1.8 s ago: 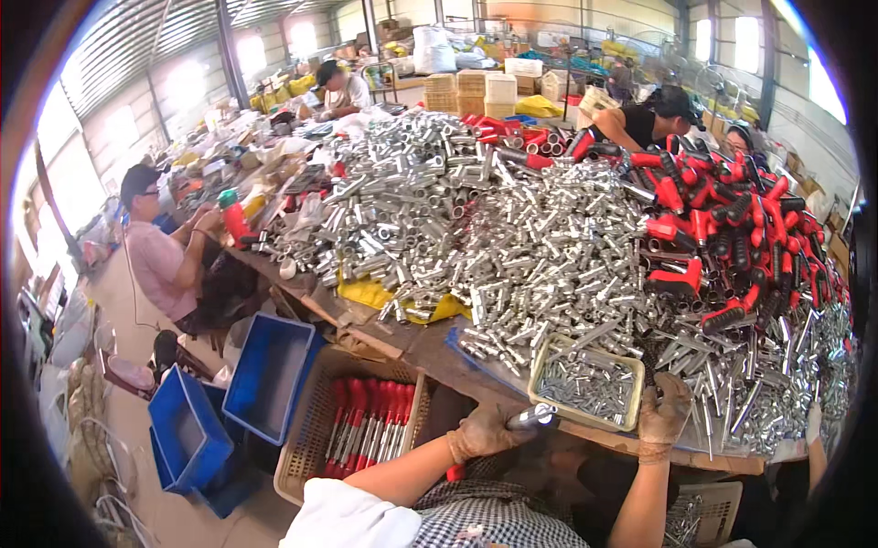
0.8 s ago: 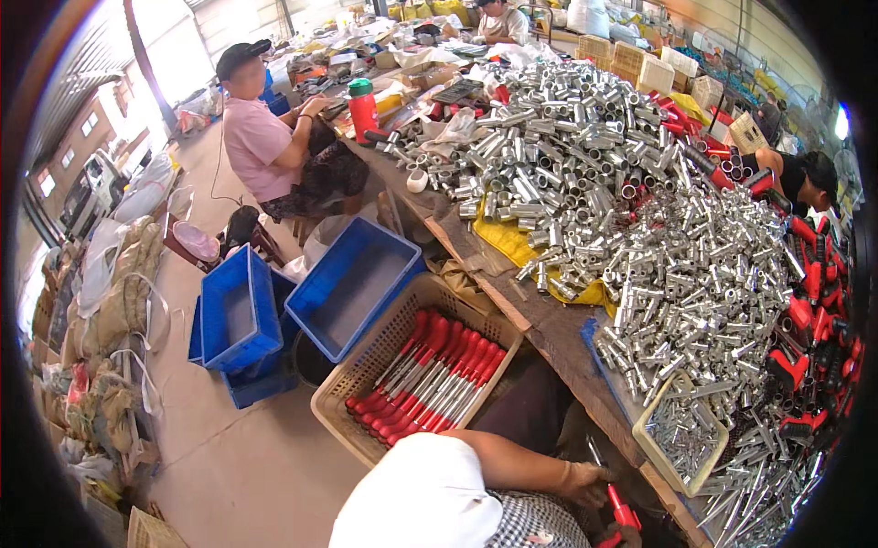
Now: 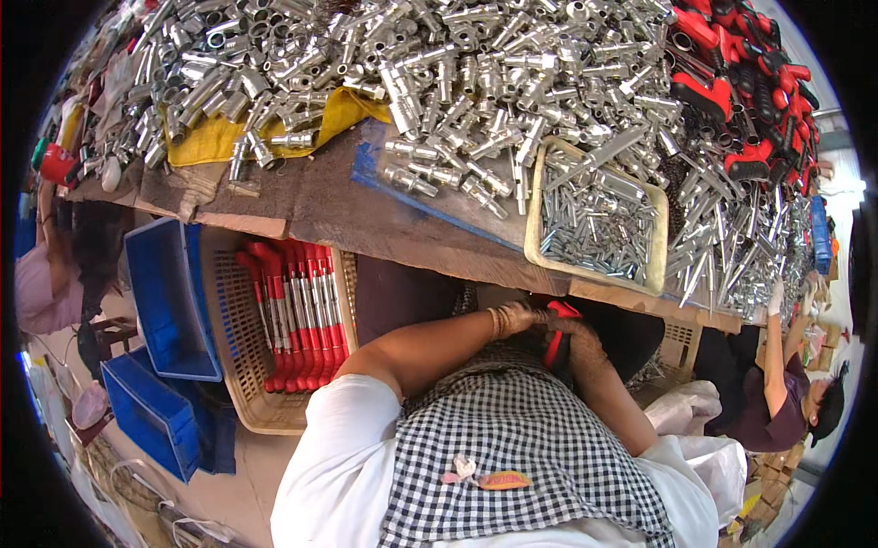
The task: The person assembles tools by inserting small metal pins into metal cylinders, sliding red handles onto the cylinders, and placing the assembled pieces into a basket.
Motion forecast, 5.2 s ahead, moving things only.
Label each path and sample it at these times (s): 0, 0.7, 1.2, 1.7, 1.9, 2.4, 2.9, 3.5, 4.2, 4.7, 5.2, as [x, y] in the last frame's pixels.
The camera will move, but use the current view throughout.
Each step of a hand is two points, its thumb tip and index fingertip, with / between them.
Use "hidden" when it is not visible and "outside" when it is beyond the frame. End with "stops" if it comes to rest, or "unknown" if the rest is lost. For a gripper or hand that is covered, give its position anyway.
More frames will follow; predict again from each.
red-handled metal tool: [553, 323] [530, 304] [536, 298] [535, 305] [534, 305] [535, 304] [536, 307] [537, 308] [535, 302] [509, 307] [536, 319]
left hand: [545, 316]/[539, 310] [520, 303]/[526, 292] [510, 281]/[519, 275] [520, 284]/[535, 279] [517, 283]/[532, 279] [514, 283]/[530, 278] [510, 283]/[527, 279] [518, 281]/[536, 277] [509, 280]/[527, 277] [479, 291]/[501, 294] [521, 315]/[533, 306]
right hand: [553, 323]/[546, 315] [539, 303]/[537, 309] [534, 308]/[531, 309] [535, 319]/[532, 320] [531, 333]/[532, 332] [543, 315]/[534, 317] [543, 313]/[536, 318] [540, 314]/[535, 324] [532, 302]/[531, 309] [514, 321]/[516, 309] [540, 321]/[535, 312]

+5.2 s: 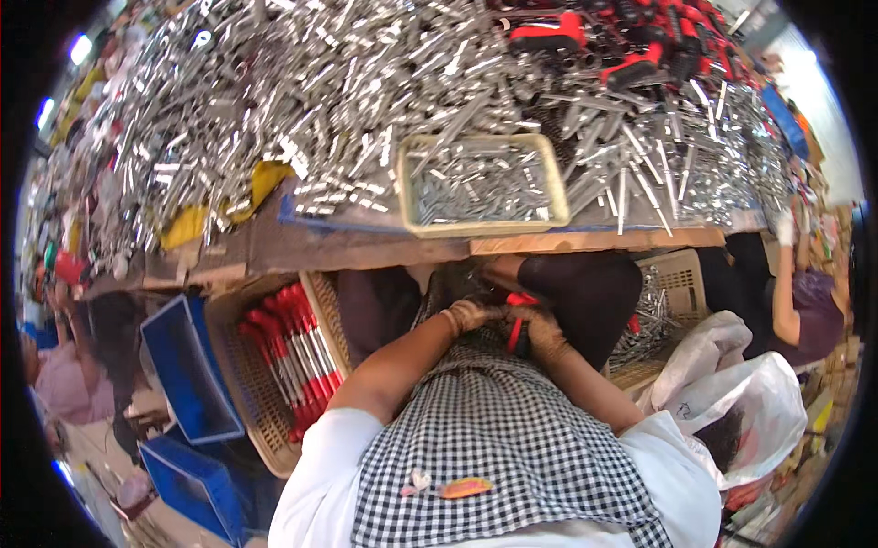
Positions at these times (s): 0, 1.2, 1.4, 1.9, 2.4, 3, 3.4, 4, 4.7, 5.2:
red-handled metal tool: [513, 312] [514, 314] [514, 314] [494, 289] [473, 283] hidden hidden hidden hidden [506, 289]
left hand: [499, 314]/[511, 303] [510, 314]/[504, 301] [508, 316]/[504, 300] [477, 305]/[484, 294] [467, 292]/[469, 282] [475, 302]/[483, 285] [475, 314]/[474, 308] [484, 310]/[483, 302] [484, 321]/[484, 313] [525, 319]/[511, 313]
right hand: [512, 311]/[509, 305] [513, 314]/[510, 302] [511, 313]/[510, 304] [496, 289]/[494, 291] [471, 255]/[473, 246] [463, 252]/[460, 235] [394, 225]/[387, 212] [409, 236]/[402, 225] [416, 239]/[409, 229] [493, 273]/[485, 261]

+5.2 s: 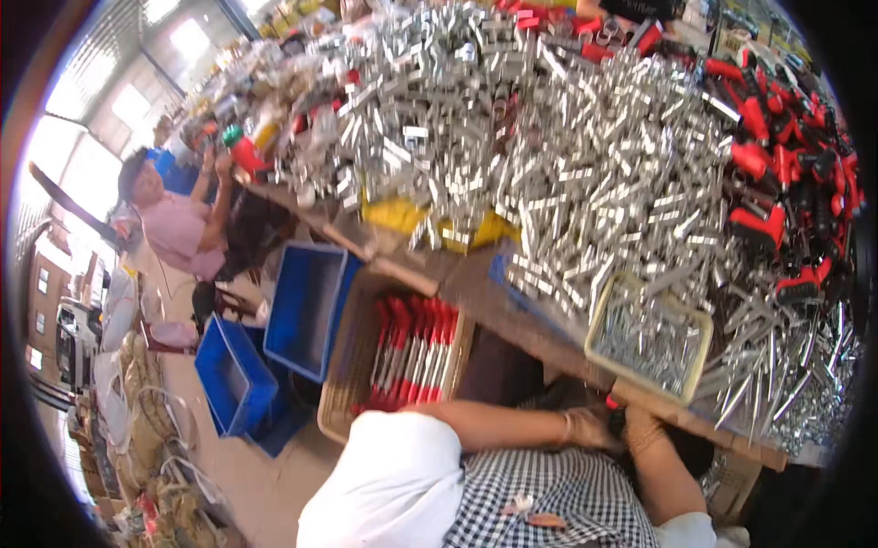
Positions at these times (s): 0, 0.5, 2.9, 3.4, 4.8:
red-handled metal tool: [613, 415] [574, 411] [424, 418] hidden hidden
left hand: [610, 447]/[603, 434] [513, 334]/[520, 344] [441, 384]/[445, 379] [596, 336]/[601, 302] [641, 403]/[663, 369]
right hand: [613, 398]/[613, 384] [605, 455]/[603, 427] [531, 421]/[533, 406] [570, 426]/[576, 398] [614, 416]/[610, 402]

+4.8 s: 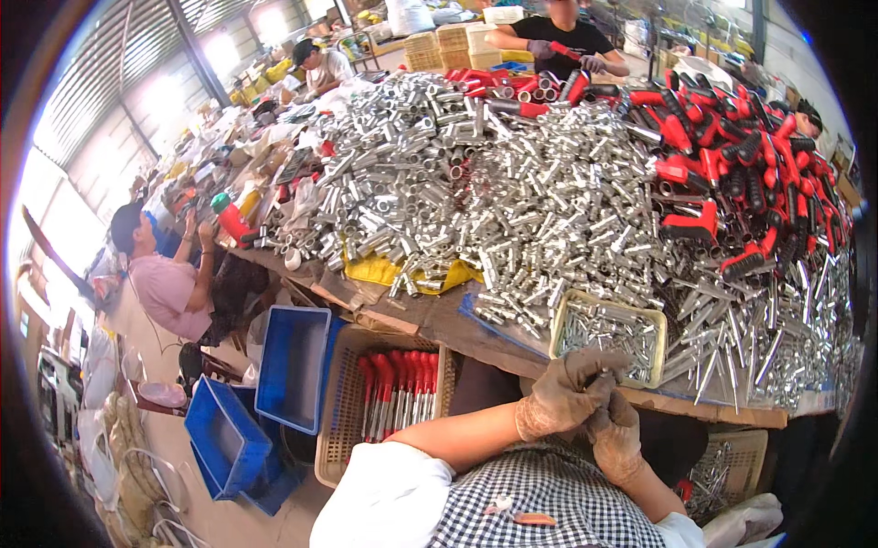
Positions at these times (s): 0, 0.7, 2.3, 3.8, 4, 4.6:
stepped metal shaft: [604, 379] [572, 400] [726, 379] [723, 372] [708, 370] [709, 365]
left hand: [610, 386]/[623, 355] [361, 231]/[351, 243] [589, 353]/[574, 340] [704, 285]/[699, 242] [707, 266]/[709, 239] [652, 262]/[665, 251]
right hand: [591, 405]/[585, 397] [569, 414]/[572, 395] [722, 392]/[719, 381] [716, 373]/[718, 359] [708, 374]/[712, 360] [702, 371]/[713, 357]

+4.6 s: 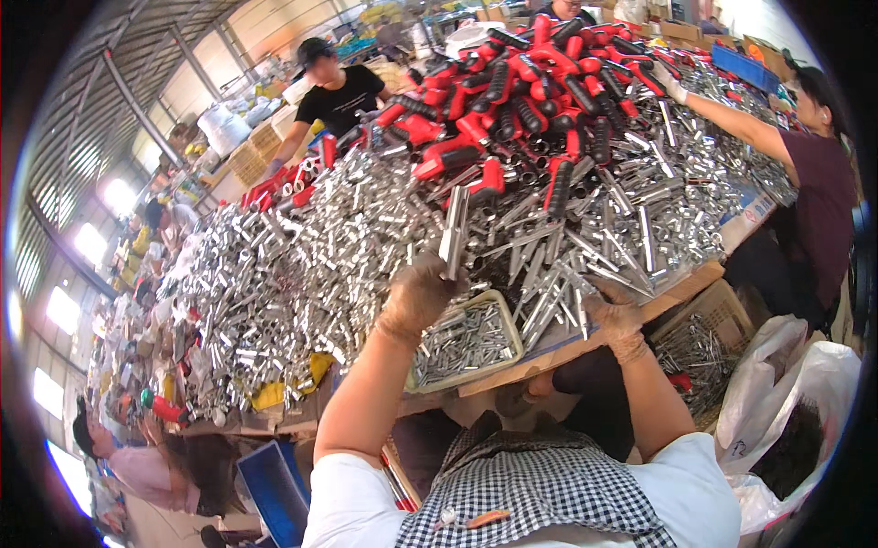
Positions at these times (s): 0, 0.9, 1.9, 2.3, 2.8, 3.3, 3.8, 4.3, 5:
stepped metal shaft: [586, 292] [501, 400] hidden hidden hidden hidden hidden hidden hidden
long shiny metal tube: [453, 236] [438, 392] [521, 404] [512, 405] [512, 423] [499, 430] [505, 420] [510, 411] [571, 259]
left hand: [441, 260]/[453, 241] [411, 390]/[399, 364] [473, 348]/[470, 329] [482, 389]/[483, 380] [500, 425]/[504, 414] [493, 451]/[487, 423] [493, 442]/[488, 417] [502, 433]/[512, 399] [464, 335]/[453, 321]
right hand: [582, 302]/[586, 282] [501, 418]/[501, 391] [527, 427]/[529, 405] [520, 426]/[520, 400] [502, 438]/[502, 415] [503, 445]/[501, 421] [514, 437]/[508, 399] [532, 426]/[516, 397] [575, 308]/[574, 282]

